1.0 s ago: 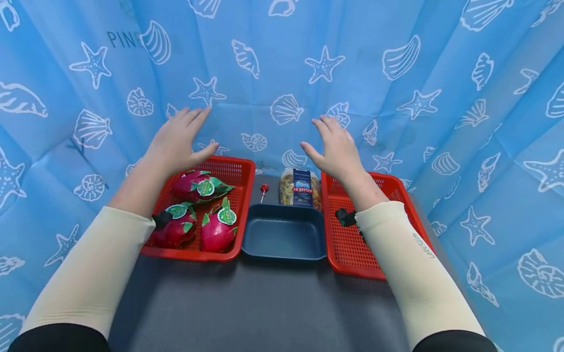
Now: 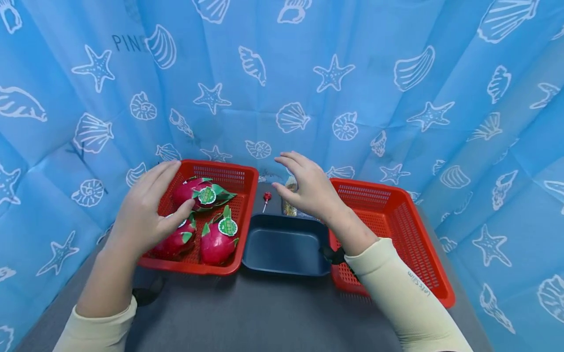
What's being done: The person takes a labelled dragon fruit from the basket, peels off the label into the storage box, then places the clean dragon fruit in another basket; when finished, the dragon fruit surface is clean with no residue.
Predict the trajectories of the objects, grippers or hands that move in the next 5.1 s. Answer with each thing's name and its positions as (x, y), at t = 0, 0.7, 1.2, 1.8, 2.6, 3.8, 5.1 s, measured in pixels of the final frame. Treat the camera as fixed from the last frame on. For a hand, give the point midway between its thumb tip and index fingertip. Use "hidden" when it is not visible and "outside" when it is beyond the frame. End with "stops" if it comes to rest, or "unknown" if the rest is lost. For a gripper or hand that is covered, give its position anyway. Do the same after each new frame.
pink dragon fruit with green tips: (219, 241) (219, 241) (219, 241) (219, 241) (217, 242) (207, 229) (268, 273)
round green and white label: (227, 227) (227, 227) (227, 227) (227, 227) (226, 227) (218, 216) (294, 269)
left hand: (193, 186) (169, 222) (155, 238) (143, 245) stops
right hand: (279, 172) (255, 189) (243, 205) (233, 217) (230, 221) (229, 205) (310, 259)

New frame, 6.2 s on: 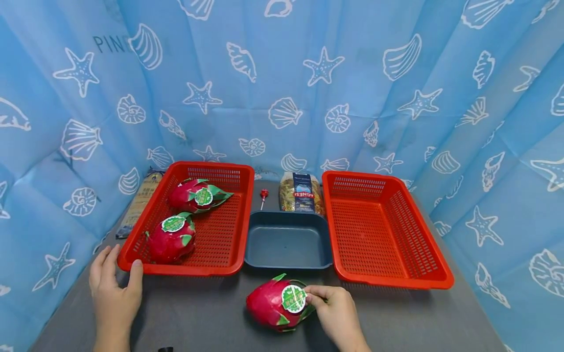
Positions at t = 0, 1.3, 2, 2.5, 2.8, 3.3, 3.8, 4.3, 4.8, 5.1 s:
pink dragon fruit with green tips: (275, 304) (276, 301) (277, 301) (275, 300) (275, 301) (274, 301) (271, 303) (267, 304) (265, 302) (264, 301)
round green and white label: (293, 298) (291, 293) (289, 293) (287, 292) (286, 291) (282, 271) (270, 240) (260, 231) (260, 244) (257, 252)
left hand: (132, 254) (273, 291) (283, 297) (282, 296) (282, 296) (282, 298) (279, 298) (274, 298) (271, 295) (268, 296)
right hand: (310, 295) (305, 291) (303, 291) (301, 284) (298, 284) (293, 265) (284, 238) (272, 227) (271, 239) (270, 248)

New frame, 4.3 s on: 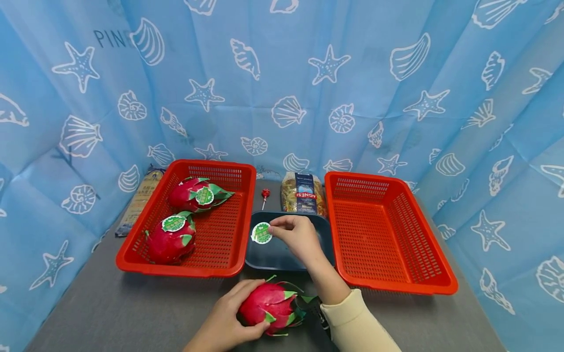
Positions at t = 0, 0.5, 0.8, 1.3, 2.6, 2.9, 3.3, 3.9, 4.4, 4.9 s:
pink dragon fruit with green tips: (268, 307) (266, 305) (265, 303) (264, 304) (265, 305) (266, 305) (266, 305) (267, 305) (272, 303) (294, 278)
round green and white label: (262, 233) (261, 245) (258, 253) (259, 258) stops
right hand: (274, 228) (273, 240) (271, 249) (271, 247) (340, 220) (369, 218) (427, 219) (464, 243) (445, 250) (443, 250)

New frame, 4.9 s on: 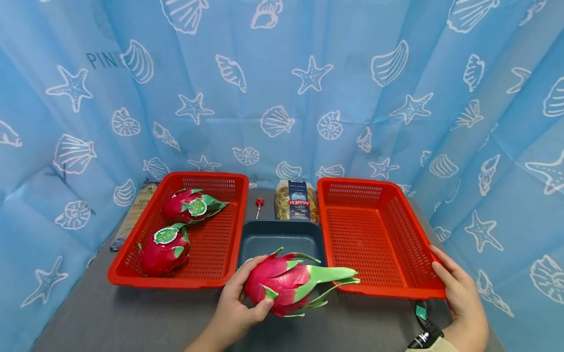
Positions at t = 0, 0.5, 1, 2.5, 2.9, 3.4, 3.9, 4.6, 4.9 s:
pink dragon fruit with green tips: (281, 285) (335, 244) (370, 242) (371, 265) (370, 264) (361, 265) stops
left hand: (278, 276) (333, 237) (374, 235) (370, 273) (377, 259) (364, 258) (308, 254) (209, 229) (173, 222)

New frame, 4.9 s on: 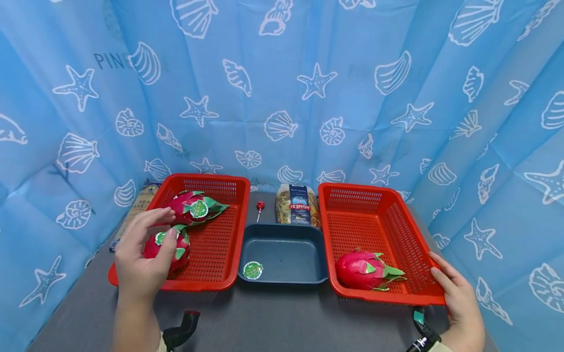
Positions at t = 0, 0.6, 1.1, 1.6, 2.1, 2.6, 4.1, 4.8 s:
left hand: (178, 223) (126, 221) (129, 238) (133, 240) stops
right hand: (434, 257) (435, 257) (449, 260) (441, 242) (385, 230) (325, 237) (192, 253) (182, 251)

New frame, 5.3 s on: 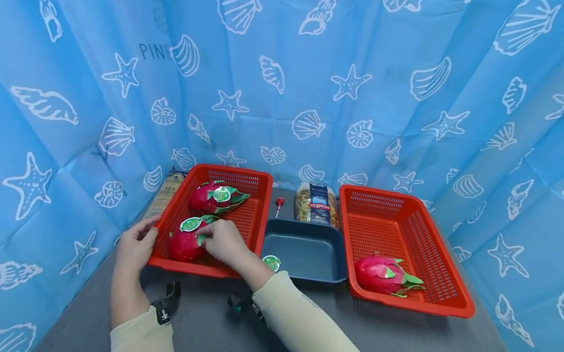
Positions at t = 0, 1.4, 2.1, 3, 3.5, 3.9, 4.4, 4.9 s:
dark pink dragon fruit with label: (188, 240) (259, 239) (306, 306) (306, 326) (294, 315) stops
left hand: (163, 221) (164, 222) (163, 222) (162, 223) (140, 210) (180, 222) (271, 294) (297, 314)
right hand: (203, 237) (287, 241) (335, 315) (333, 335) (308, 333) stops

